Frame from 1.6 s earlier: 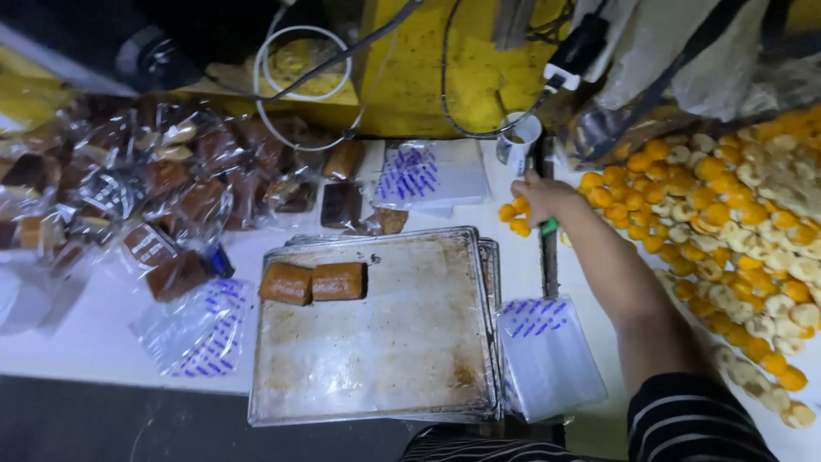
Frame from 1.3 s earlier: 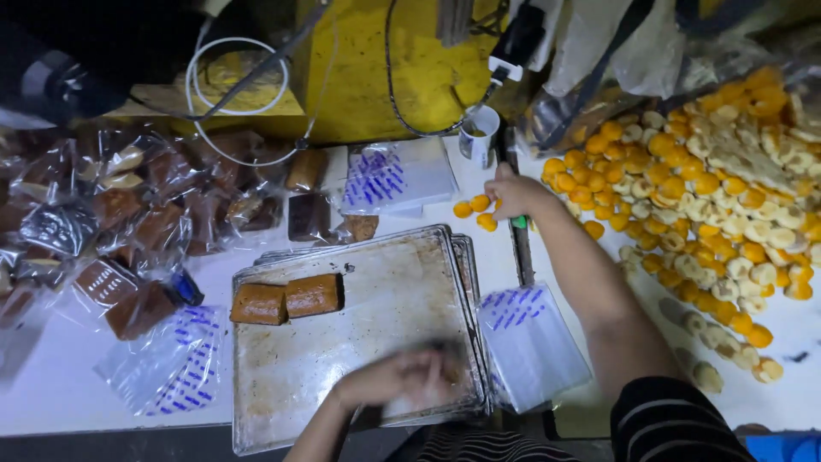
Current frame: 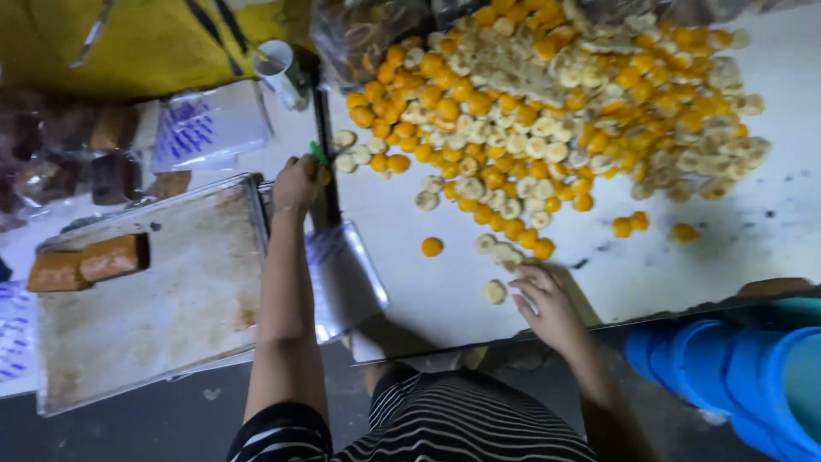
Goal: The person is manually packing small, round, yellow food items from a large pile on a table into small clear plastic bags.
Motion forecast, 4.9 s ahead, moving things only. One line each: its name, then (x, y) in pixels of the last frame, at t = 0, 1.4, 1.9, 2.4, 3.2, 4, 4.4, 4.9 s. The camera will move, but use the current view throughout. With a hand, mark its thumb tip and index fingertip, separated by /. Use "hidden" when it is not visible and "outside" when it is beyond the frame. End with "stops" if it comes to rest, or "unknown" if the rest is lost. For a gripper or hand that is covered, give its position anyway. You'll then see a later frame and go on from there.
pile of round yellow cookies: (532, 115) (532, 115) (553, 113) (559, 114) (579, 135) (567, 125) (570, 123) (553, 143)
left hand: (324, 170)/(316, 164) (353, 172)/(346, 142) (341, 106)/(340, 97) (388, 126)/(378, 114) (379, 117)/(375, 106) (423, 213)/(410, 187) (482, 210)/(456, 182) (515, 289)/(487, 246)
right hand: (513, 297)/(508, 285) (488, 302)/(485, 274) (438, 216)/(432, 203) (391, 135)/(372, 104) (402, 105)/(398, 89) (494, 301)/(477, 271) (545, 279)/(527, 272) (483, 260)/(438, 238)

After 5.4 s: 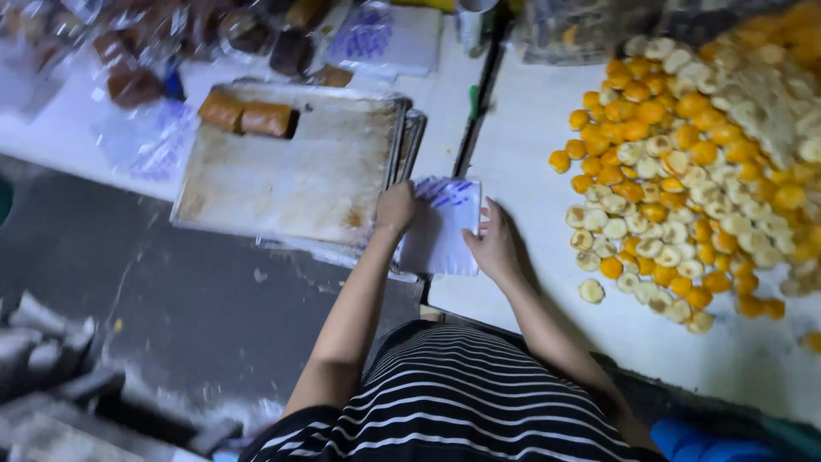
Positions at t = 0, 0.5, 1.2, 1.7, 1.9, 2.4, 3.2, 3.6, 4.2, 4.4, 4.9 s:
stack of clear plastic bags with blue print: (441, 226) (460, 230) (450, 229) stops
small clear plastic bag: hidden hidden (597, 307) (633, 342) (630, 340) (614, 342) (565, 314) (537, 313) (574, 327) (582, 335) (605, 359)
handful of round yellow cookies: hidden hidden hidden hidden (809, 333) (786, 305) (764, 304) (585, 294) (585, 319) (586, 329) (586, 355)
left hand: (411, 196)/(414, 191) (441, 248)/(451, 227) (589, 289)/(597, 289) (603, 308)/(594, 313) (597, 311)/(599, 307) (579, 314)/(588, 311) (535, 288)/(557, 290) (523, 290)/(538, 288) (587, 303)/(598, 290) (618, 316)/(628, 293) (553, 313)/(564, 302)
right hand: (466, 233)/(491, 201) (538, 277)/(550, 259) (592, 297)/(607, 287) (713, 348)/(742, 348) (769, 327)/(806, 320) (752, 306)/(761, 304) (713, 310)/(754, 299) (565, 306)/(583, 289) (561, 326)/(575, 316) (568, 321)/(579, 315) (602, 373)/(587, 326)

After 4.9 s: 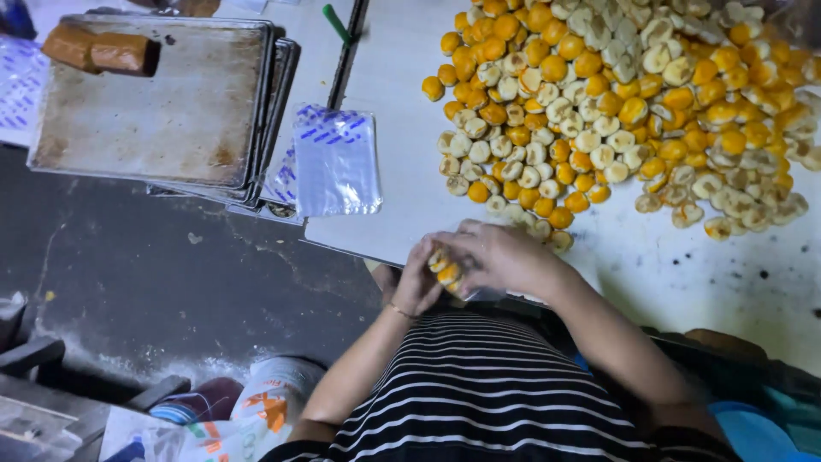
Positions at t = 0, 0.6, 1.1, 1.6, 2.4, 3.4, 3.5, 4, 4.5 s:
small clear plastic bag: (462, 273) (464, 235) (418, 174) (391, 30) outside stops
small clear plastic bag: hidden hidden hidden hidden (401, 167) (434, 250) (416, 273) (424, 229) (427, 236)
handful of round yellow cookies: (445, 271) (452, 242) (400, 187) (385, 37) outside stops
left hand: (424, 236)/(443, 228) (442, 202)/(455, 205) (389, 160)/(397, 160) (324, 166)/(324, 152) (373, 172)/(372, 170) (408, 238)/(415, 233) (395, 248)/(404, 247) (410, 219)/(422, 221) (402, 208)/(413, 211)
right hand: (461, 287)/(451, 244) (459, 220)/(457, 214) (429, 179)/(439, 160) (410, 38)/(420, 42) (432, 173)/(442, 161) (583, 206)/(600, 197) (585, 212)/(600, 203) (569, 209)/(589, 203) (569, 209)/(592, 205)

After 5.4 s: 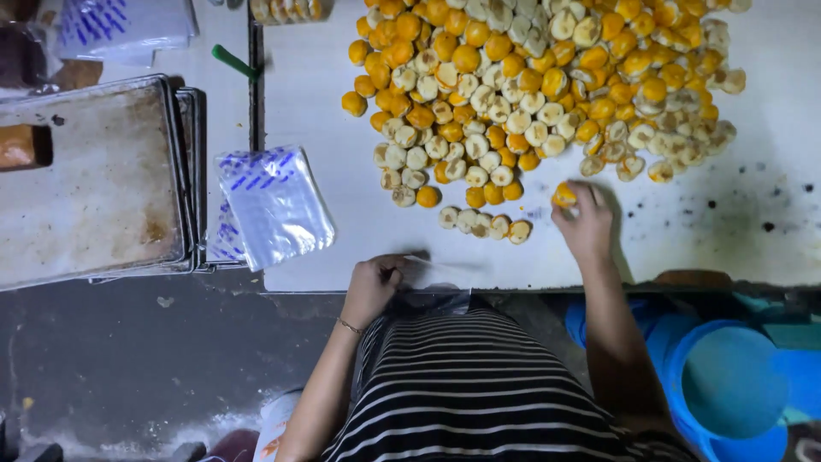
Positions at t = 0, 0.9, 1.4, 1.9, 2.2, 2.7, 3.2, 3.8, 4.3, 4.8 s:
small clear plastic bag: (436, 282) (374, 253) (354, 236) (418, 222) (420, 257) (396, 230) (374, 206) (306, 131) (303, 18) (284, 39)
handful of round yellow cookies: (564, 196) (401, 202) (388, 214) (395, 244) (400, 264) (373, 247) (358, 225) (309, 141) (307, 30) (287, 39)
left hand: (400, 271)/(411, 265) (349, 246)/(365, 235) (376, 223)/(397, 210) (417, 261)/(430, 245) (383, 232)/(397, 227) (352, 212)/(355, 232) (339, 173)/(355, 167) (271, 123)/(268, 102) (287, 248)/(282, 244) (270, 236)/(265, 227)
right hand: (556, 204)/(569, 183) (401, 205)/(399, 185) (380, 233)/(391, 182) (410, 267)/(395, 227) (409, 291)/(381, 234) (465, 177)/(456, 166) (365, 184)/(351, 171) (326, 127)/(330, 126) (331, 11)/(342, 8) (303, 246)/(284, 207)

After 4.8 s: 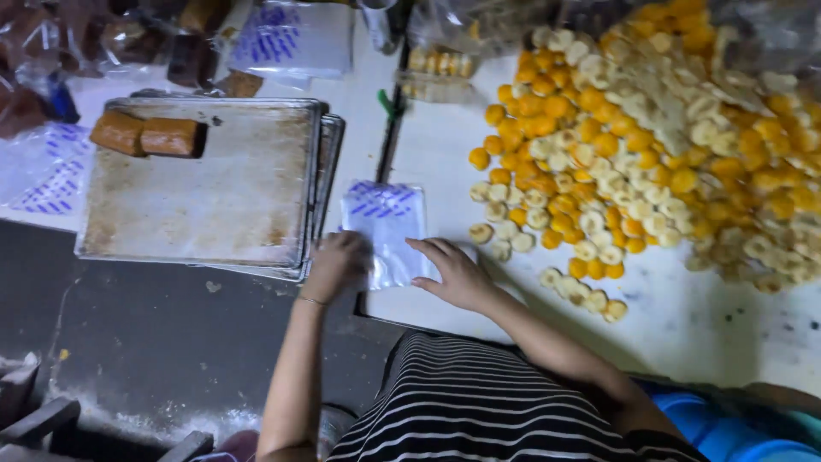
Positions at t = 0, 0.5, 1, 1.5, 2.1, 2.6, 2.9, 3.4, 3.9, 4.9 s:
small clear plastic bag: hidden (537, 292) (536, 341) (443, 279) (421, 280) (443, 288) (476, 301) (499, 332) (466, 321) (454, 291)
handful of round yellow cookies: hidden hidden hidden (559, 223) (571, 196) (549, 203) (547, 206) (506, 258) (471, 230) (455, 223)
left hand: (371, 262)/(368, 252) (513, 309)/(507, 303) (523, 306)/(524, 289) (424, 258)/(434, 255) (410, 260)/(423, 259) (428, 266)/(446, 266) (449, 271)/(469, 268) (464, 313)/(479, 302) (432, 305)/(447, 293) (429, 279)/(445, 276)
right hand: (415, 283)/(407, 243) (559, 297)/(577, 286) (534, 290)/(531, 291) (546, 225)/(565, 217) (551, 196)/(579, 195) (534, 199)/(563, 192) (537, 219)/(554, 202) (502, 266)/(511, 249) (474, 242)/(476, 226) (450, 237)/(463, 213)

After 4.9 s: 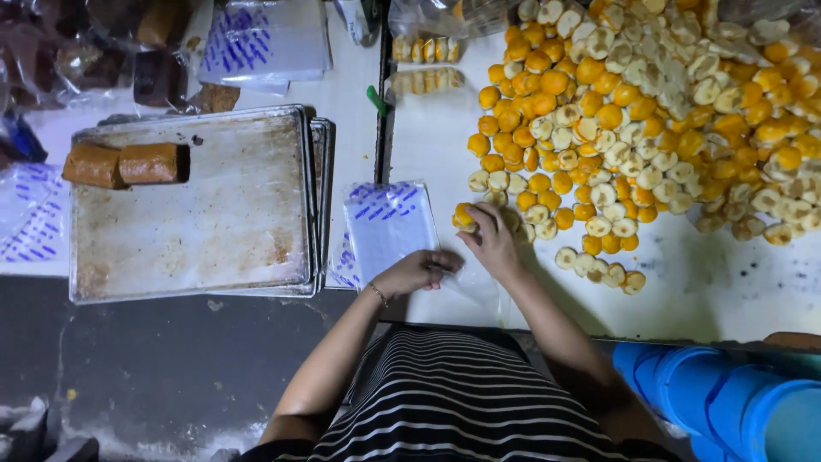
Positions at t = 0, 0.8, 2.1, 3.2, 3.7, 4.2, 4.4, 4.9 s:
small clear plastic bag: (471, 285) (543, 315) (457, 234) (436, 70) (428, 92) stops
small clear plastic bag: hidden hidden hidden hidden (420, 238) (544, 331) (543, 342) (504, 289)
handful of round yellow cookies: (464, 217) hidden (439, 239) (432, 87) (428, 97) stops
left hand: (443, 276)/(458, 270) (550, 300)/(559, 279) (425, 188)/(454, 179) (398, 280)/(401, 261) (419, 248)/(411, 232) (557, 300)/(547, 293) (514, 310)/(502, 320) (459, 291)/(463, 282)
right hand: (459, 231)/(470, 205) (543, 328)/(512, 289) (442, 215)/(439, 203) (461, 60)/(456, 67) (434, 235)/(436, 225) (547, 296)/(543, 308) (568, 291)/(569, 303) (554, 238)/(545, 222)

